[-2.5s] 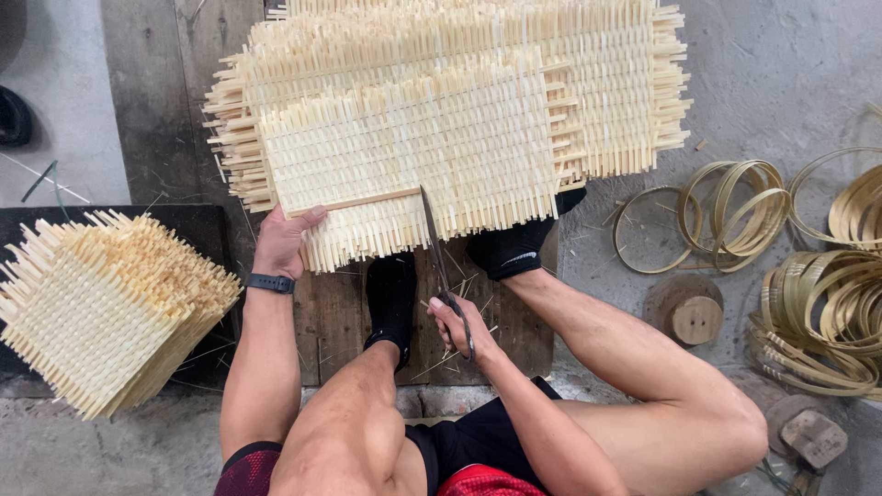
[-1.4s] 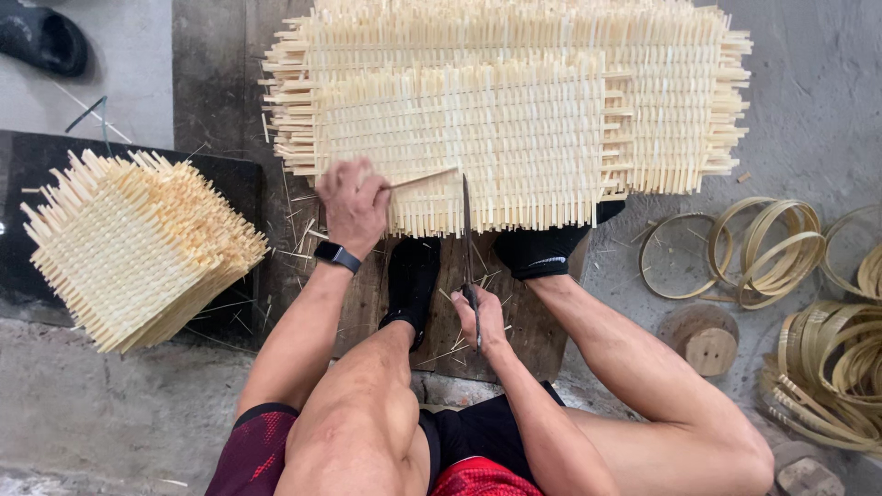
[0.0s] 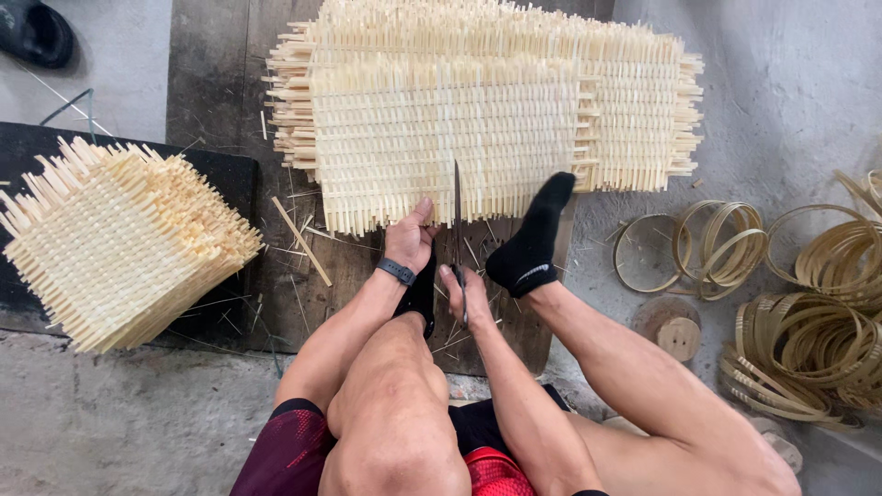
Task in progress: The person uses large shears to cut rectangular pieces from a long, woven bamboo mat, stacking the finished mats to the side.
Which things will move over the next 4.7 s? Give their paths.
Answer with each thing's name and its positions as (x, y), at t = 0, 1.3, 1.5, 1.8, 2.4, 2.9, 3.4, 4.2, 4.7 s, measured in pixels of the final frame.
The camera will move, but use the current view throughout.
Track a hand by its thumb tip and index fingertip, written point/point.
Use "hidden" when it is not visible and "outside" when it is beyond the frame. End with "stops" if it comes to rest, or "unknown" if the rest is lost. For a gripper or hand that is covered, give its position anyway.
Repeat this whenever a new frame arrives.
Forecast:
large metal shears: (458, 251) (460, 209) (465, 184) (462, 186) (468, 158) (453, 262) (449, 255) stops
short woven bamboo mat: (445, 142) (467, 140) (472, 141) (472, 143) (541, 137) (541, 137) (541, 137) (515, 150) (459, 131)
square woven bamboo piece: hidden hidden hidden hidden (425, 135) (394, 104) (524, 146) (512, 144) (462, 129)
left hand: (424, 203)/(423, 200) (420, 199)/(429, 194) (421, 202)/(431, 197) (422, 202)/(432, 196) (425, 200)/(435, 194) (396, 201)/(402, 191) (470, 230)/(476, 222) (462, 189)/(429, 179) (405, 188)/(400, 166)
right hand: (443, 268)/(448, 285) (447, 237)/(451, 247) (456, 222)/(457, 224) (452, 225)/(453, 231) (452, 190)/(451, 198) (449, 273)/(478, 259) (537, 223)/(527, 201) (547, 169)/(548, 160) (600, 187)/(606, 184)

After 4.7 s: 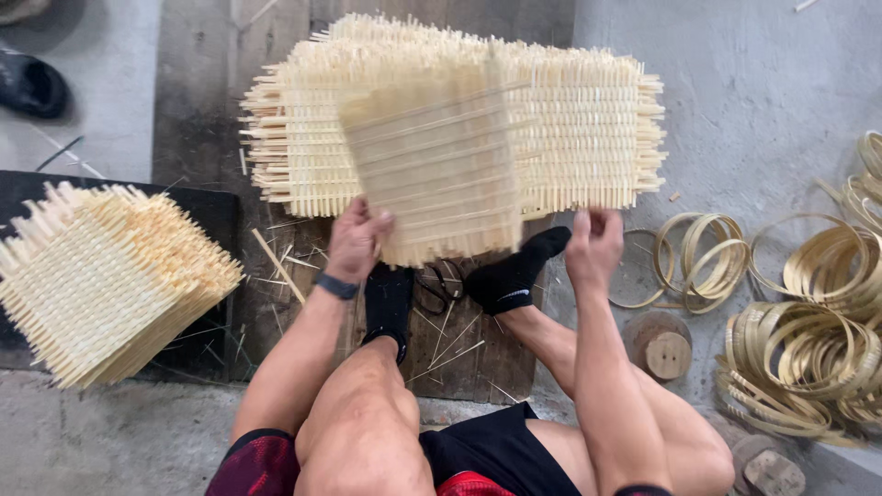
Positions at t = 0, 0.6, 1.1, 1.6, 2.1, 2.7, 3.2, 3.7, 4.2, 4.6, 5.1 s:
large metal shears: (434, 278) (434, 278) (434, 278) (421, 260) (467, 272) (442, 268) stops
short woven bamboo mat: (438, 163) outside (95, 286) hidden hidden hidden hidden hidden hidden hidden hidden
square woven bamboo piece: (433, 163) outside (72, 300) (67, 284) stops
long woven bamboo mat: (462, 127) (462, 127) (462, 127) (462, 127) (454, 120) (436, 102) (503, 108) (485, 117) (487, 114) (425, 116) (504, 92)
left hand: (389, 216)/(385, 195) (99, 316)/(99, 308) (162, 302)/(161, 300) (286, 258)/(273, 257) (321, 196)/(300, 196) (354, 235)/(340, 204) (339, 184)/(325, 186) (342, 187)/(322, 188) (346, 190)/(330, 195) (348, 182)/(335, 173) (352, 194)/(341, 178)
right hand: (582, 214)/(590, 211) (563, 289)/(568, 284) (563, 290)/(569, 285) (442, 297)/(458, 265) (511, 310)/(520, 276) (611, 228)/(559, 202) (581, 180)/(589, 153) (579, 178)/(579, 164) (580, 175)/(577, 166) (575, 203)/(571, 216) (600, 202)/(593, 183)

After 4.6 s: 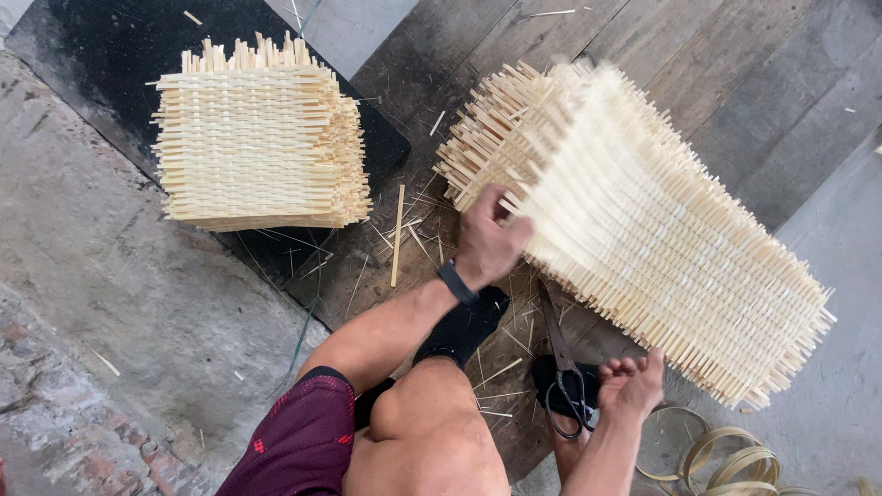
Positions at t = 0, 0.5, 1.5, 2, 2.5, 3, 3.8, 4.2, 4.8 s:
thin bamboo measuring stick: (397, 236) (397, 236) (397, 236) (397, 236) (397, 236) (384, 220) (510, 301) (502, 194) (499, 209)
long woven bamboo mat: (661, 234) (704, 246) (666, 264) (651, 252) (635, 234) (629, 230) (626, 232) (627, 229) (620, 238)
left hand: (523, 217)/(517, 201) (521, 230)/(519, 209) (480, 205)/(470, 194) (481, 203)/(445, 177) (482, 183)/(480, 160) (491, 198)/(486, 178) (494, 204)/(491, 191) (499, 210)/(501, 196) (496, 204)/(497, 200)
right hand: (656, 355)/(640, 360) (710, 388)/(711, 366) (628, 327)/(636, 325) (620, 317)/(626, 321) (572, 326)/(572, 332) (377, 266)/(384, 259) (544, 347)/(540, 341) (545, 238)/(539, 238) (569, 277)/(572, 282)

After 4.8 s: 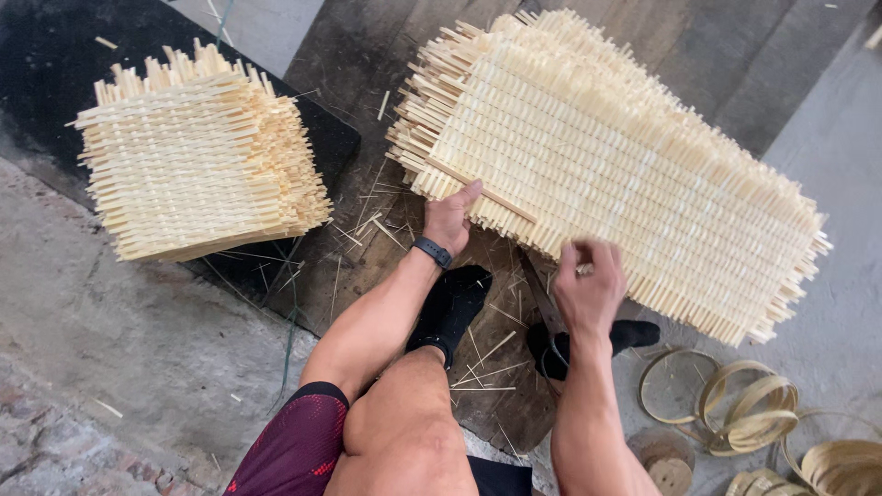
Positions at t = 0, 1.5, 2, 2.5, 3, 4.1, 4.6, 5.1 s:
large metal shears: (547, 314) (537, 276) (522, 272) (530, 261) (543, 233) (555, 195) (567, 178) (467, 263)
thin bamboo measuring stick: (481, 190) (504, 199) (491, 194) (498, 209) (513, 214) (528, 219) (521, 212) (401, 226)
long woven bamboo mat: (617, 186) (627, 202) (607, 191) (618, 201) (632, 211) (648, 216) (684, 233) (684, 233)
square woven bamboo piece: hidden hidden hidden hidden hidden (540, 172) (538, 165) (448, 147)
left hand: (478, 184)/(479, 178) (475, 185)/(473, 180) (496, 202)/(498, 199) (499, 211)/(500, 210) (500, 217)/(505, 216) (509, 219)/(512, 215) (501, 215)/(502, 207) (423, 227)/(415, 219)
right hand: (567, 246)/(571, 250) (495, 290)/(484, 303) (484, 289)/(485, 298) (497, 271)/(495, 286) (509, 254)/(503, 262) (528, 231)/(512, 233) (548, 210)/(533, 222) (449, 309)/(481, 289)

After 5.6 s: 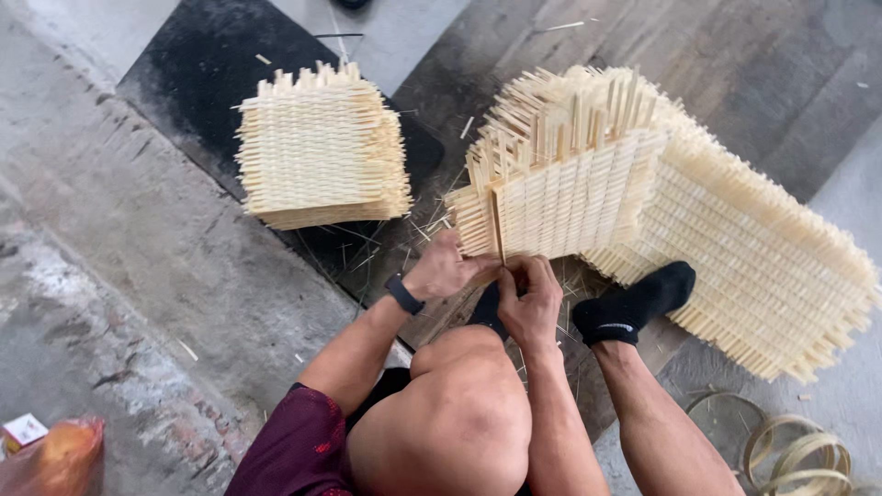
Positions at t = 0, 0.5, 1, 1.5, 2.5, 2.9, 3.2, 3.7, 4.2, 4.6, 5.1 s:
large metal shears: (529, 271) (540, 277) (540, 277) (540, 277) (540, 277) (540, 277) (540, 277) (540, 277) (533, 302) (543, 375) (552, 316)
thin bamboo measuring stick: (498, 227) (655, 237) (710, 245) (821, 298) (560, 219) (513, 213) (514, 213) (516, 213) (523, 217) stops
long woven bamboo mat: (737, 255) (737, 255) (737, 255) (707, 252) (595, 213) (595, 220) (595, 216) (597, 219) (581, 218) stops
square woven bamboo piece: (565, 186) (310, 148) (300, 142) stops
left hand: (495, 256)/(500, 242) (256, 175)/(244, 159) (332, 167)/(306, 134) (596, 241)/(582, 207) (493, 211)/(502, 180) (487, 217)/(494, 190) (493, 213)/(496, 193) (495, 212)/(496, 196) (497, 208)/(501, 188) stops
right hand: (503, 267)/(510, 261) (596, 273)/(604, 276) (645, 272)/(652, 277) (716, 301)/(718, 308) (591, 257)/(591, 246) (545, 237)/(541, 232) (548, 237)/(543, 232) (550, 237)/(552, 237) (513, 318)/(543, 300) (517, 399)/(525, 412) (516, 333)/(510, 333)

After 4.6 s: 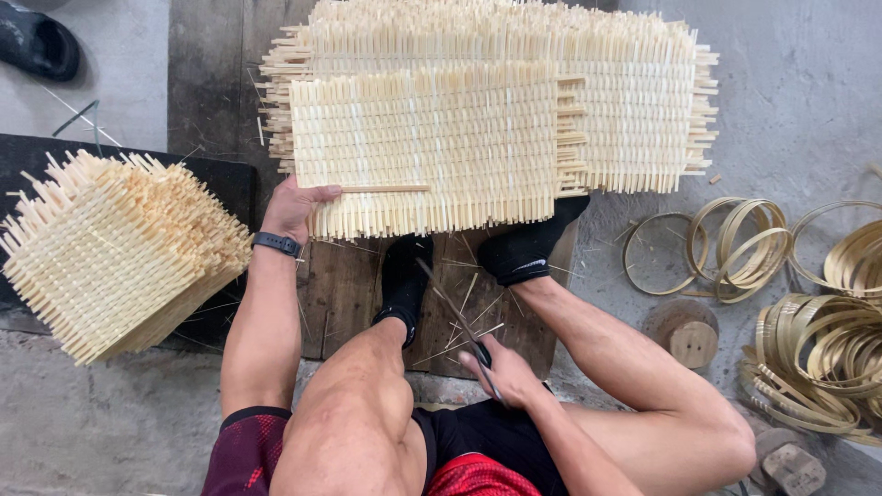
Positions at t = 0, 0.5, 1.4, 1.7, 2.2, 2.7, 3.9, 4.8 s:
large metal shears: (466, 331) (444, 272) (439, 271) (435, 269) (431, 269) (429, 247) (439, 181) (429, 153)
thin bamboo measuring stick: (367, 189) (368, 192) (371, 203) (279, 246) (324, 271) stops
long woven bamboo mat: (427, 149) (430, 150) (433, 152) (429, 152) (423, 155) (427, 152) (434, 153) (492, 158)
left hand: (335, 190)/(333, 168) (335, 195)/(330, 170) (358, 205)/(351, 199) (296, 259)/(291, 261) (392, 219)/(407, 212) (400, 216)/(400, 217) (401, 221)/(407, 214) (390, 220)/(396, 215)
right hand: (462, 360)/(481, 360) (431, 300)/(430, 299) (426, 294)/(437, 300) (425, 291)/(435, 299) (424, 291)/(433, 304) (419, 270)/(428, 282) (433, 216)/(436, 237) (428, 196)/(437, 211)

